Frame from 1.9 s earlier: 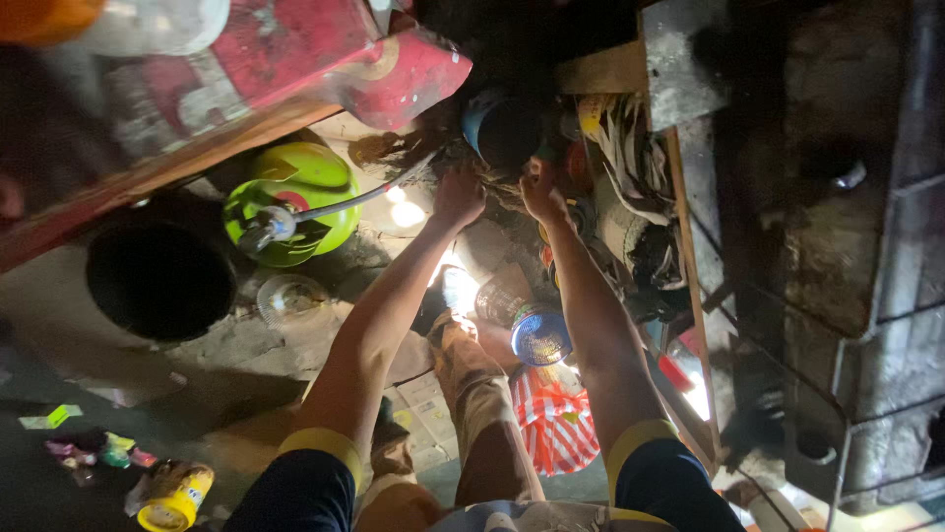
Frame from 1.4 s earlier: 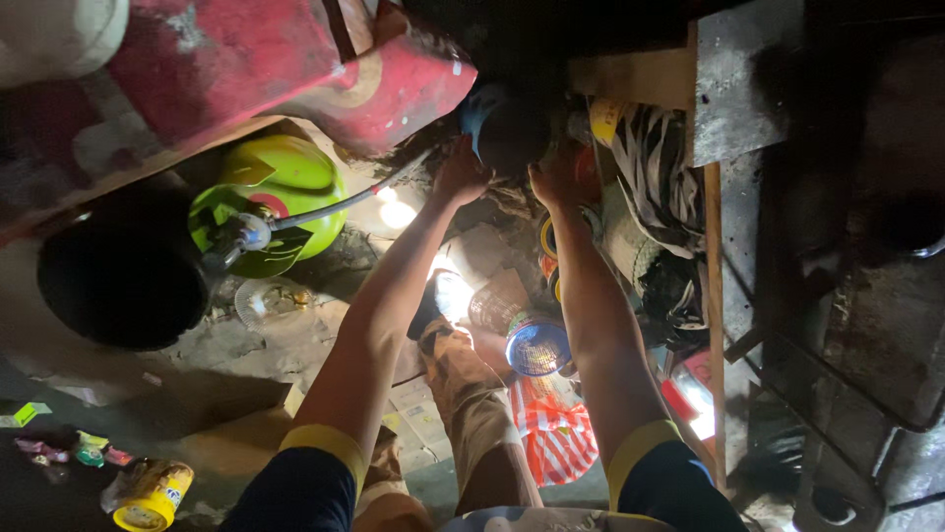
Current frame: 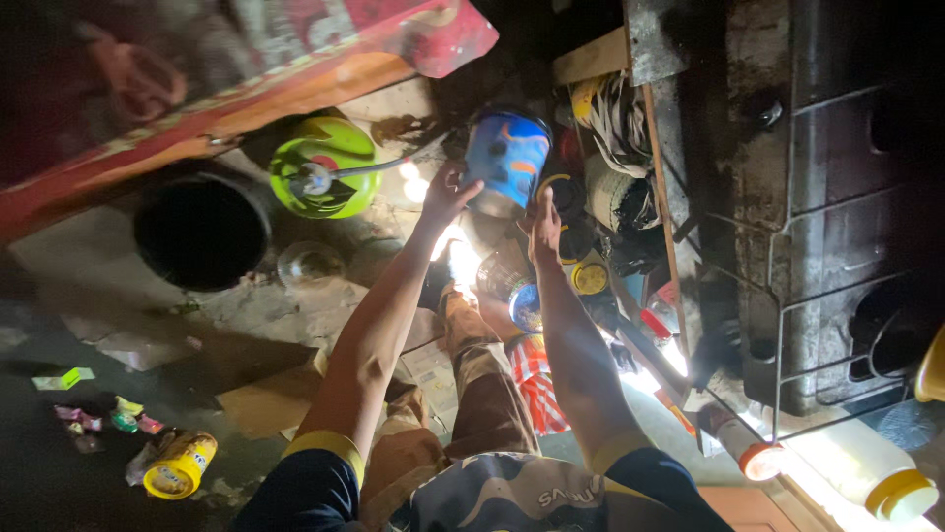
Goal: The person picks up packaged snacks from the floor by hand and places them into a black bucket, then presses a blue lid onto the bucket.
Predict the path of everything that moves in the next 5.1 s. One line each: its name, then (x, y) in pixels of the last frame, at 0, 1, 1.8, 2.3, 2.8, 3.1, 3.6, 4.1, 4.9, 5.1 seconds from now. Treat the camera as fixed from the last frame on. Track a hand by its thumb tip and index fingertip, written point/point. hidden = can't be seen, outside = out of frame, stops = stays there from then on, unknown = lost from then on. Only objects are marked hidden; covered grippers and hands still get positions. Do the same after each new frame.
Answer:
blue bucket with black interior: (506, 157) (415, 380) (288, 530) outside outside outside outside outside outside outside
blue lid with yellow rim: (512, 123) (436, 348) (284, 531) outside outside outside outside outside outside outside
left hand: (482, 181)/(470, 166) (382, 389)/(371, 363) (199, 511)/(234, 479) outside outside outside outside outside outside outside
right hand: (550, 184)/(531, 191) (499, 361)/(495, 327) (345, 494)/(352, 451) outside outside outside outside outside outside outside

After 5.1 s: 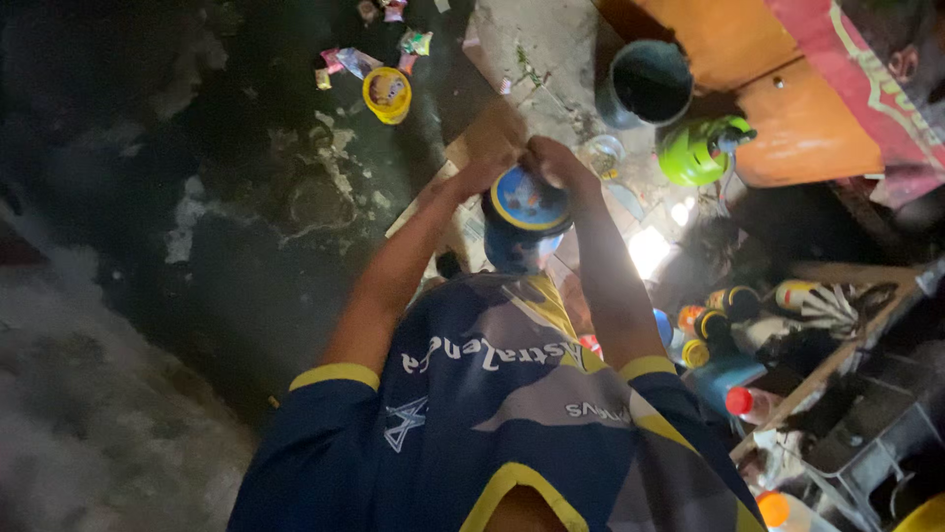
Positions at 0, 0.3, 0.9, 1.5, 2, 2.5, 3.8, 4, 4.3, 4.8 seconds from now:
blue bucket with black interior: (523, 236) (505, 231) (467, 189) (417, 62) (329, 20) (170, 3) outside outside outside outside
blue lid with yellow rim: (530, 198) (516, 191) (468, 124) outside outside outside outside outside outside outside
left hand: (522, 154)/(529, 145) (493, 157)/(502, 177) (451, 152)/(456, 145) (378, 56)/(373, 47) (292, 21)/(288, 17) (133, 12)/outside outside outside outside outside
right hand: (525, 154)/(529, 155) (507, 154)/(514, 155) (484, 89)/(492, 110) outside outside outside outside outside outside outside

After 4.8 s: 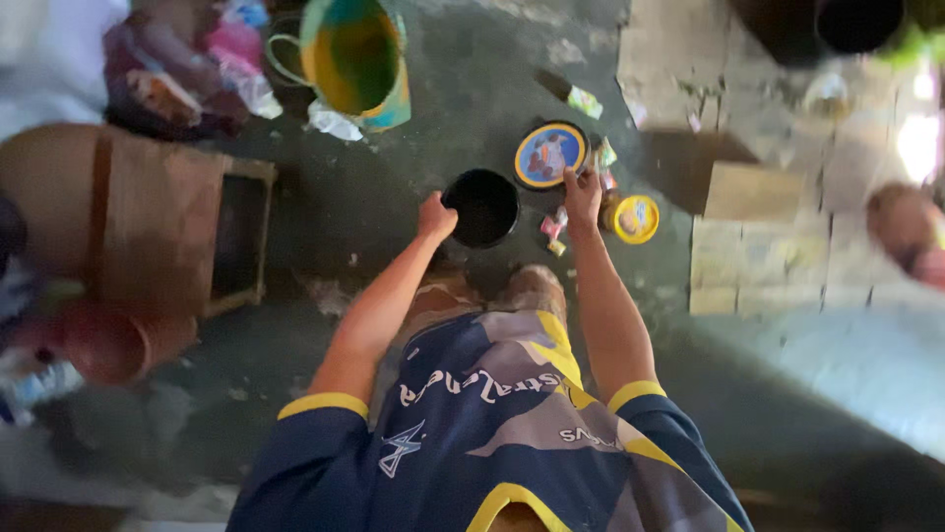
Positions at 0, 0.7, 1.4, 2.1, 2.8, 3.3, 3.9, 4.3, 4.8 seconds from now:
blue bucket with black interior: (480, 208) (477, 191) (507, 165) (513, 175) stops
blue lid with yellow rim: (551, 154) (527, 148) (519, 127) (515, 137) stops
pink and white snack packet: (551, 132) (551, 132) (551, 132) (549, 134) (547, 135) (517, 166) (515, 173) stops
left hand: (450, 206)/(443, 191) (458, 182)/(453, 167) (493, 150)/(496, 139) (504, 150)/(502, 139) (505, 156)/(514, 141) (499, 161)/(506, 150) (510, 157)/(511, 143) stops
right hand: (568, 163)/(572, 160) (531, 168)/(542, 170) (532, 144)/(532, 141) (546, 143)/(545, 136) (548, 141)/(555, 132) (518, 173)/(524, 164) (513, 172)/(516, 168) (541, 154)/(546, 140) (548, 160)/(549, 148)

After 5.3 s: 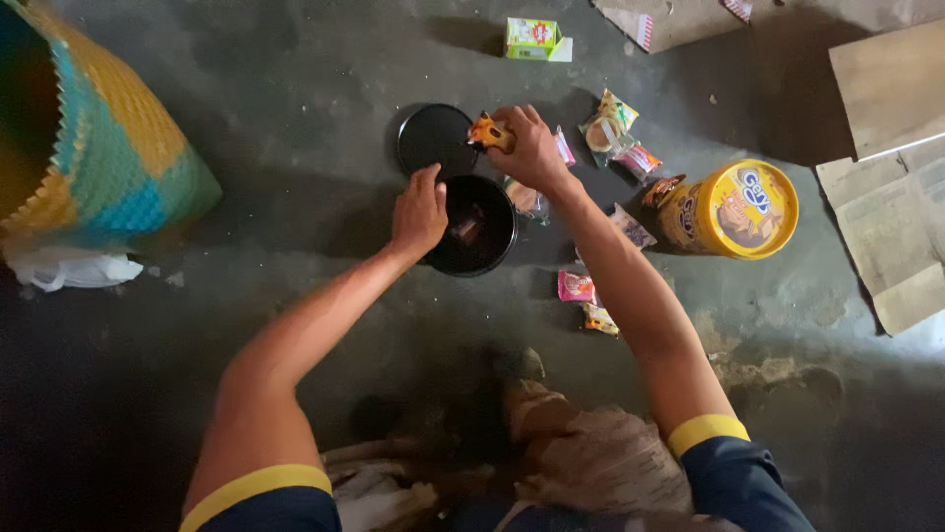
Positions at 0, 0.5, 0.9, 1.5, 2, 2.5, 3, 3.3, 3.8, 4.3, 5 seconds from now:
blue bucket with black interior: (468, 225) (468, 225) (468, 225) (468, 225) (468, 225) (468, 225) (468, 225) (468, 225) (468, 225) (495, 220) (518, 215)
orange and black snack packet: (490, 134) (466, 211) (461, 198) hidden hidden hidden hidden hidden hidden hidden hidden
pink and red snack packet: (563, 148) (563, 148) (563, 148) (563, 148) (559, 134) (556, 140) (493, 147) (477, 188) hidden hidden hidden
left hand: (442, 188)/(437, 167) (435, 186)/(436, 171) (435, 186)/(438, 168) (435, 183)/(437, 169) (446, 188)/(452, 164) (449, 188)/(449, 162) (445, 187)/(443, 165) (437, 184)/(441, 167) (443, 193)/(445, 168) (461, 191)/(472, 168) (486, 185)/(495, 166)
right hand: (495, 148)/(498, 116) (485, 210)/(468, 190) (482, 201)/(471, 180) (464, 221)/(456, 199) (543, 155)/(537, 143) (544, 166)/(547, 148) (499, 161)/(501, 147) (486, 195)/(482, 180) (468, 201)/(466, 195) unknown

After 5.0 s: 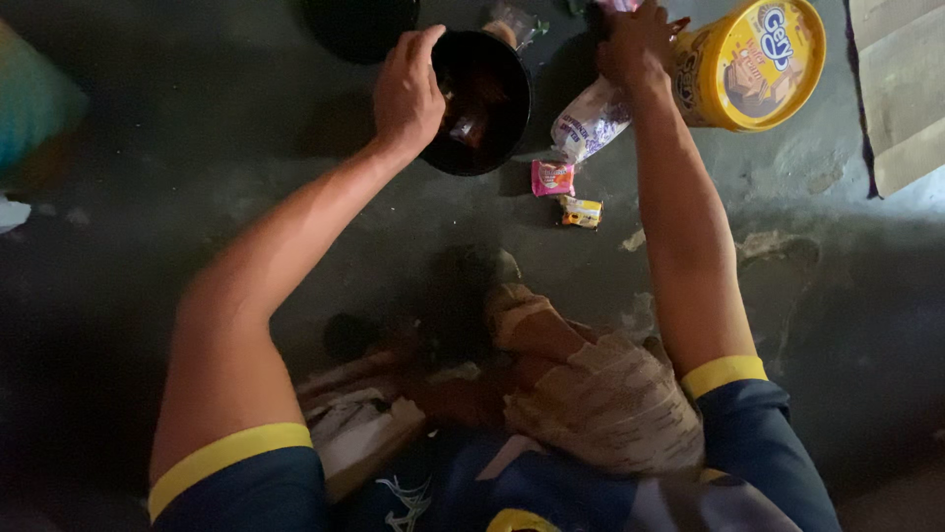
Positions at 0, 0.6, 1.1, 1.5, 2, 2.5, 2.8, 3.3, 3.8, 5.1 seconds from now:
blue bucket with black interior: (472, 103) (470, 104) (470, 106) (468, 108) (472, 103) (508, 95) (531, 89) (530, 87) (528, 85) (522, 90)
pink and red snack packet: (620, 6) (575, 29) (512, 36) (478, 66) hidden hidden hidden hidden hidden hidden
brown and orange snack packet: (676, 27) (676, 27) (676, 27) (676, 27) (676, 27) (676, 27) (664, 28) (647, 29) (632, 30) (565, 38)
left hand: (429, 60)/(437, 30) (432, 58)/(437, 29) (434, 59)/(440, 25) (432, 67)/(440, 23) (447, 62)/(456, 22) (498, 56)/(504, 14) (517, 41)/outside (515, 40)/outside (508, 43)/outside (494, 45)/(514, 5)
right hand: (609, 49)/(610, 9) (574, 45)/(570, 30) (526, 53)/(534, 29) (473, 76)/(475, 56) (539, 34)/(540, 32) (598, 44)/(609, 22) (621, 51)/(636, 33) (619, 43)/(629, 35) (609, 50)/(614, 46) (589, 59)/(586, 39)

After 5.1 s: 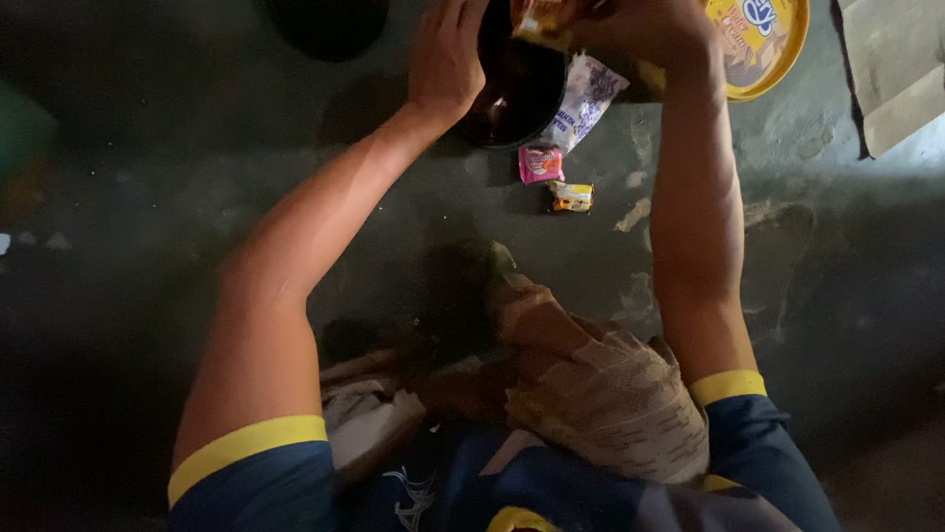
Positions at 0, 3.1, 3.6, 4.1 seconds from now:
blue bucket with black interior: (503, 77) (505, 71) (502, 106) (496, 128)
yellow-green snack packet: hidden hidden (519, 66) (489, 120)
left hand: (470, 32)/outside (474, 40)/outside (473, 52)/(503, 29) (471, 57)/(488, 52)

